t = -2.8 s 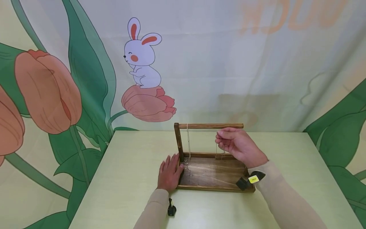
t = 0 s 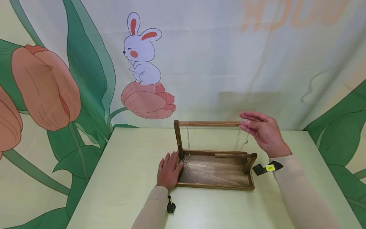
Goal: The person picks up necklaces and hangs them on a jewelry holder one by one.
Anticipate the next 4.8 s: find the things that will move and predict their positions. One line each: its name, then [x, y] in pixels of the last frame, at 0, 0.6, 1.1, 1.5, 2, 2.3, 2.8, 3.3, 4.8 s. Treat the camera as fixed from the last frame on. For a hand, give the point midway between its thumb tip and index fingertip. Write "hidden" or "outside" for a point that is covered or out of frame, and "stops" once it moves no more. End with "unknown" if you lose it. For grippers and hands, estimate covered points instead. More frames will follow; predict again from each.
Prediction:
thin silver chain necklace: [240, 139] [229, 138] [211, 140] [206, 142] [199, 142] [198, 143] [196, 142] [196, 141] [199, 137]
right hand: [233, 116] [224, 117] [210, 122] [204, 122] [199, 124] [195, 132] [196, 132] [195, 132] [182, 157]

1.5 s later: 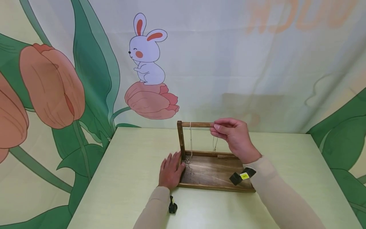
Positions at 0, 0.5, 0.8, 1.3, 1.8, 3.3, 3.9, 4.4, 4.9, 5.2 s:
thin silver chain necklace: [215, 141] [207, 142] [207, 143] [204, 142] [203, 141] [206, 137] stops
right hand: [207, 123] [203, 125] [198, 133] [199, 132] [198, 133] [184, 158] [187, 168] [188, 169] [184, 165] [184, 158]

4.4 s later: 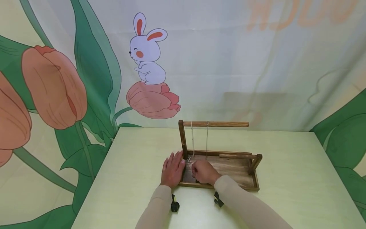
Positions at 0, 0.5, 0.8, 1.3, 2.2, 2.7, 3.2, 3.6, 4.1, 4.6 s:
chain necklace with ring pendant: [191, 166] [190, 167] [191, 168] [191, 167] [197, 165] [199, 164] [201, 159] [207, 162] [208, 154] [210, 155]
right hand: [190, 168] [186, 164] [186, 157] [186, 151] [187, 143] [189, 141] [193, 139] [198, 138] [201, 133] [203, 132]

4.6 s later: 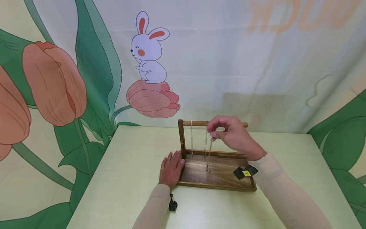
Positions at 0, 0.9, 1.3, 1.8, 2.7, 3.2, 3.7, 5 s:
chain necklace with ring pendant: [210, 154] [217, 149] [220, 149] [217, 145] [214, 142] [217, 141] [228, 138] [243, 136]
right hand: [202, 131] [207, 127] [211, 125] [212, 123] [211, 120] [218, 117] [225, 116] [242, 115]

